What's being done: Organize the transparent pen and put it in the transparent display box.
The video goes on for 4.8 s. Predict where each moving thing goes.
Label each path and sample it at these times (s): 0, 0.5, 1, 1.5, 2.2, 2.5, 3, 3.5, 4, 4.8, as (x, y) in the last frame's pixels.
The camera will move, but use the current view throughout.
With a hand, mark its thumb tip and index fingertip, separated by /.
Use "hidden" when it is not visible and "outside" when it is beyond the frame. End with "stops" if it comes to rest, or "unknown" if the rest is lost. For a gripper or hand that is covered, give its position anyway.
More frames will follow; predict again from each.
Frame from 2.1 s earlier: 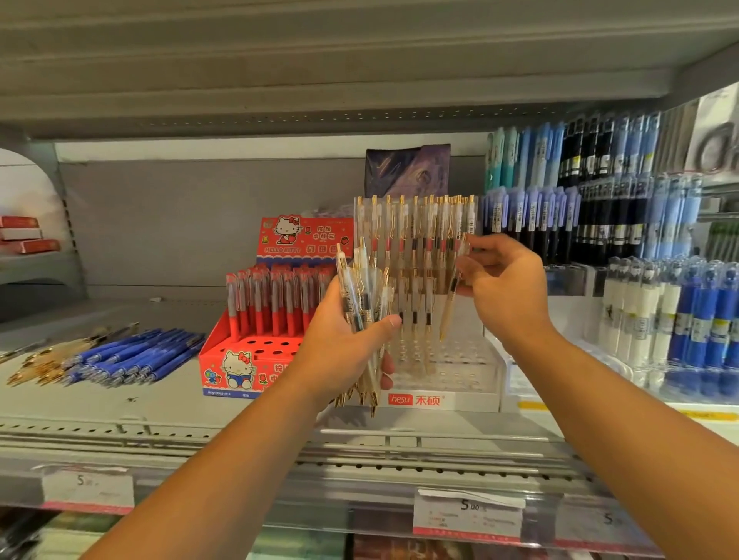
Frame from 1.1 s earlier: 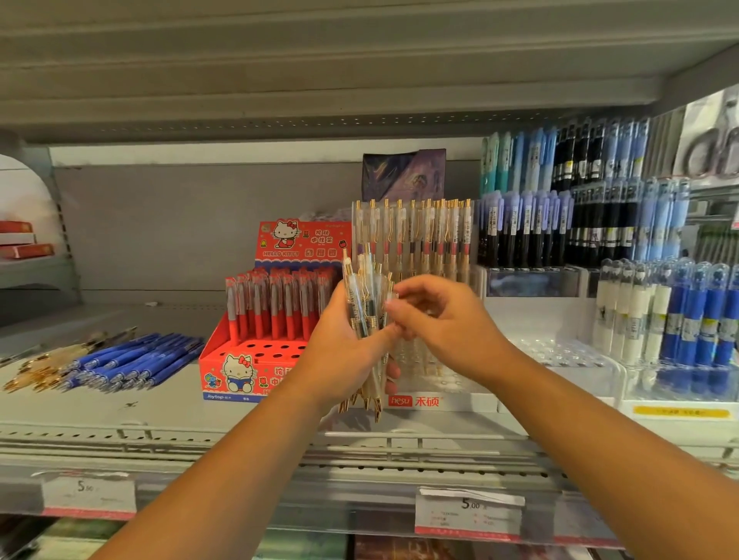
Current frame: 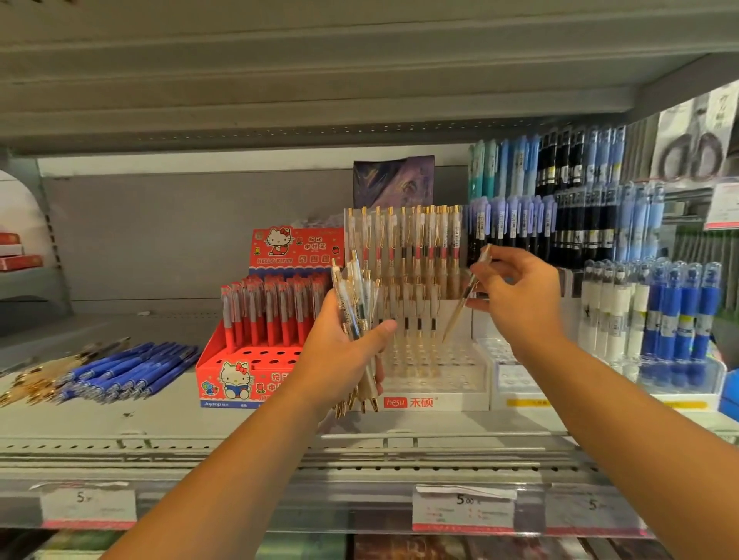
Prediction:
bunch of transparent pens: (358, 329) (358, 328) (349, 321) (361, 328) (347, 322) (349, 323) (350, 324) (347, 320) (355, 320) (319, 303)
transparent gold-tipped pen: (465, 293) (448, 318) (446, 323) hidden hidden hidden hidden hidden hidden hidden
transparent gold-tipped pen: hidden hidden hidden (379, 321) (424, 301) (476, 290) (465, 317) (461, 320) hidden hidden
transparent gold-tipped pen: hidden hidden hidden hidden hidden hidden hidden hidden (375, 306) (377, 292)
left hand: (395, 319)/(373, 285) (392, 314)/(372, 279) (372, 324)/(364, 278) (381, 328)/(384, 288) (370, 314)/(360, 281) (373, 317)/(362, 290) (377, 316)/(363, 287) (371, 312)/(357, 282) (389, 315)/(372, 280) (346, 294)/(323, 267)
right hand: (480, 265)/(482, 249) (448, 289)/(447, 276) (439, 294)/(453, 285) (380, 302)/(379, 295) (446, 269)/(449, 267) (484, 258)/(497, 244) (459, 279)/(469, 278) (471, 288)/(465, 280) (371, 294)/(379, 277) (385, 271)/(389, 250)

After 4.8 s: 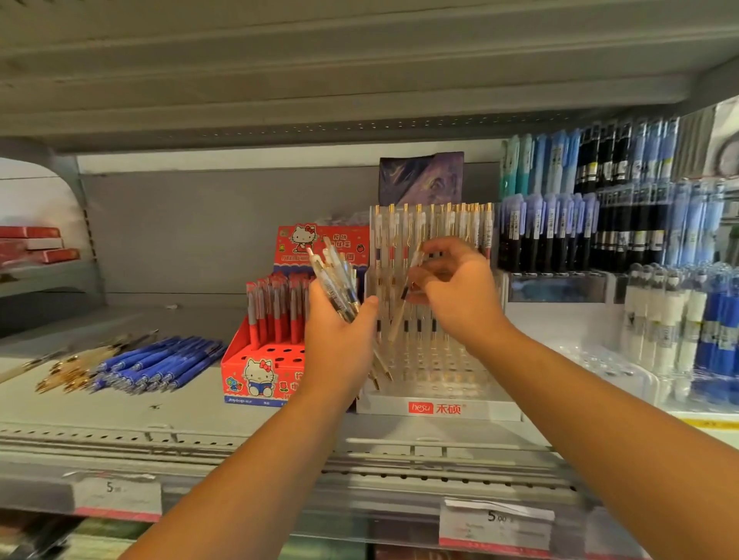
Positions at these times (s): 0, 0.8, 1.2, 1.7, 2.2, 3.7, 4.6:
bunch of transparent pens: (345, 303) (331, 310) (339, 313) (341, 311) (337, 305) (358, 318) (348, 308)
transparent gold-tipped pen: (405, 292) (378, 319) (375, 330) hidden hidden hidden hidden
transparent gold-tipped pen: hidden hidden (358, 309) (374, 310) (418, 301) hidden hidden
transparent gold-tipped pen: hidden hidden hidden hidden hidden (388, 316) (421, 305)
left hand: (373, 293)/(350, 265) (351, 320)/(355, 305) (358, 323)/(364, 299) (363, 309)/(374, 290) (354, 301)/(359, 283) (376, 316)/(384, 290) (361, 304)/(370, 285)
right hand: (413, 270)/(419, 249) (380, 308)/(377, 287) (382, 301)/(368, 270) (390, 291)/(388, 280) (443, 266)/(445, 252) (392, 298)/(398, 282) (423, 268)/(449, 255)

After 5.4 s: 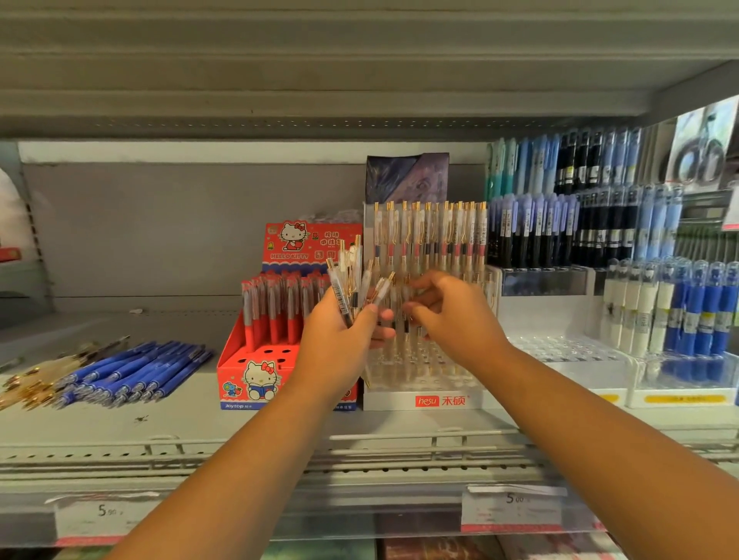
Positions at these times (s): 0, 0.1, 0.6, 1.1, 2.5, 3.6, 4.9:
bunch of transparent pens: (357, 307) (361, 306) (360, 305) (363, 306) (377, 302) (372, 302) (379, 304)
transparent gold-tipped pen: (375, 305) (382, 306) (384, 307) (416, 298) hidden hidden hidden
transparent gold-tipped pen: hidden hidden hidden hidden (390, 302) (448, 298) hidden
left hand: (373, 301)/(380, 283) (376, 303)/(385, 284) (383, 301)/(392, 281) (384, 299)/(395, 295) (392, 304)/(397, 293) (391, 301)/(394, 307) (390, 313)/(400, 298)
right hand: (403, 302)/(406, 286) (405, 300)/(406, 283) (394, 299)/(392, 274) (436, 270)/(444, 254) (419, 278)/(413, 271) (467, 258)/(464, 240) (429, 276)/(430, 268)

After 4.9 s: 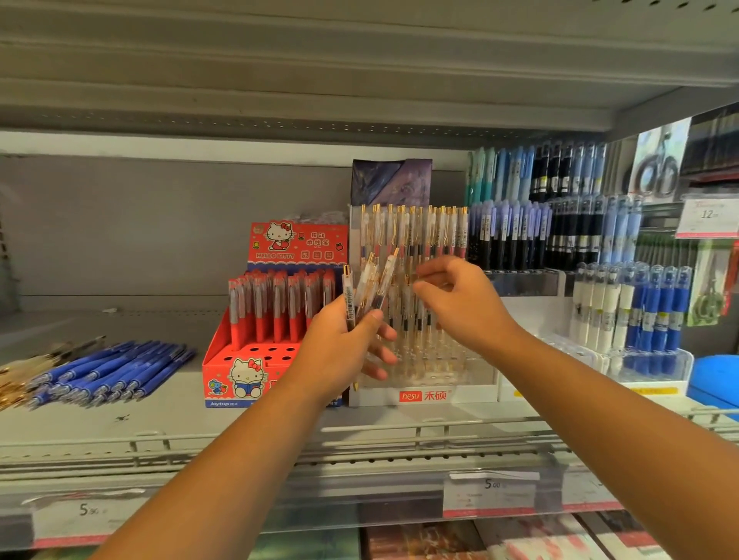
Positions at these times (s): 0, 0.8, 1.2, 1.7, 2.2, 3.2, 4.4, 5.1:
transparent gold-tipped pen: (380, 294) (429, 286) (451, 291) (436, 322) (438, 322) hidden hidden hidden
transparent gold-tipped pen: hidden hidden hidden hidden (383, 300) (464, 281) hidden hidden
transparent gold-tipped pen: hidden hidden hidden hidden hidden hidden (382, 292) (410, 297)
left hand: (376, 311)/(385, 297) (369, 295)/(384, 293) (374, 299)/(378, 297) (369, 300)/(384, 301) (377, 300)/(391, 287) (379, 292)/(387, 305) (385, 306)/(397, 307) (376, 295)/(392, 299)
right hand: (414, 276)/(414, 268) (443, 255)/(450, 229) (460, 264)/(464, 243) (435, 302)/(435, 285) (436, 286)/(436, 271) (470, 240)/(479, 234) (396, 281)/(400, 280) (435, 279)/(433, 273)

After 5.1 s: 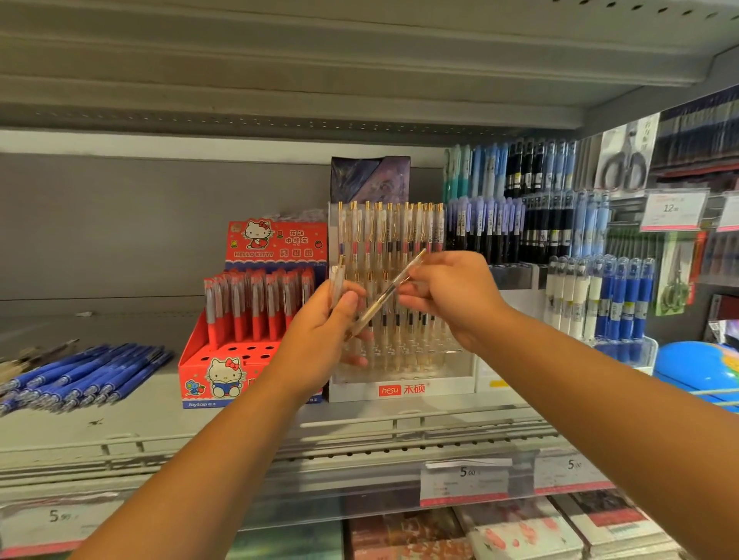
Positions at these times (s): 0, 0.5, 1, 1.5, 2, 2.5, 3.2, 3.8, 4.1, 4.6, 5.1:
transparent gold-tipped pen: (388, 293) (452, 273) (443, 288) (438, 308) (445, 309) hidden hidden hidden hidden hidden hidden
transparent gold-tipped pen: (335, 303) (331, 300) (351, 307) (358, 324) (371, 326) (442, 291) (450, 300) (451, 309) hidden hidden hidden
left hand: (352, 292)/(368, 295) (334, 300)/(343, 308) (359, 302)/(360, 299) (369, 315)/(362, 309) (387, 322)/(377, 312) (449, 300)/(429, 262) (410, 318)/(418, 260) (407, 308)/(409, 248) (325, 328)/(329, 294) (67, 392)/(72, 364) outside
right hand: (412, 275)/(410, 268) (470, 262)/(457, 240) (459, 270)/(445, 248) (456, 290)/(436, 272) (432, 265)/(439, 258) (445, 250)/(456, 237) (449, 278)/(449, 268) (467, 299)/(458, 264) (379, 331)/(367, 308) (184, 358)/(178, 342) outside

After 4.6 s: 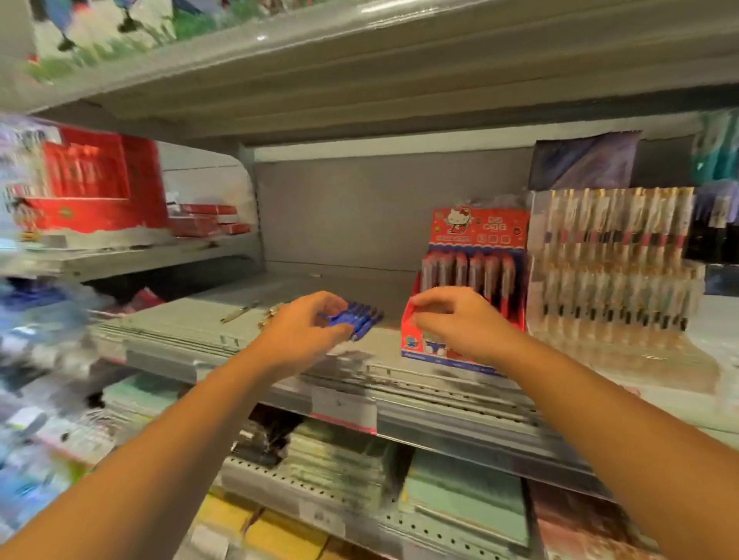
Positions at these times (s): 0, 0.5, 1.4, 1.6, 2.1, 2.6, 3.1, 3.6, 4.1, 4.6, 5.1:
second bunch of transparent pens: (273, 314) (273, 314) (273, 315) (274, 316) (279, 317) (280, 315) (283, 315) (289, 316) (287, 315) (290, 309) (272, 308)
left hand: (349, 327)/(349, 309) (261, 289)/(261, 283) (302, 312)/(272, 323) (298, 314)/(277, 318) (304, 306)/(291, 317) (309, 309)/(287, 317) (313, 313)/(290, 319) (316, 319)/(298, 318) (311, 319)/(295, 322) (290, 313)/(295, 312) (279, 312)/(281, 308)
right hand: (415, 318)/(409, 305) (293, 286)/(294, 283) (288, 310)/(296, 311) (286, 316)/(293, 312) (297, 309)/(304, 312) (308, 307)/(315, 311) (312, 310)/(322, 311) (323, 305)/(327, 306) (329, 302)/(330, 306) (325, 296)/(322, 303) (326, 288)/(312, 285)

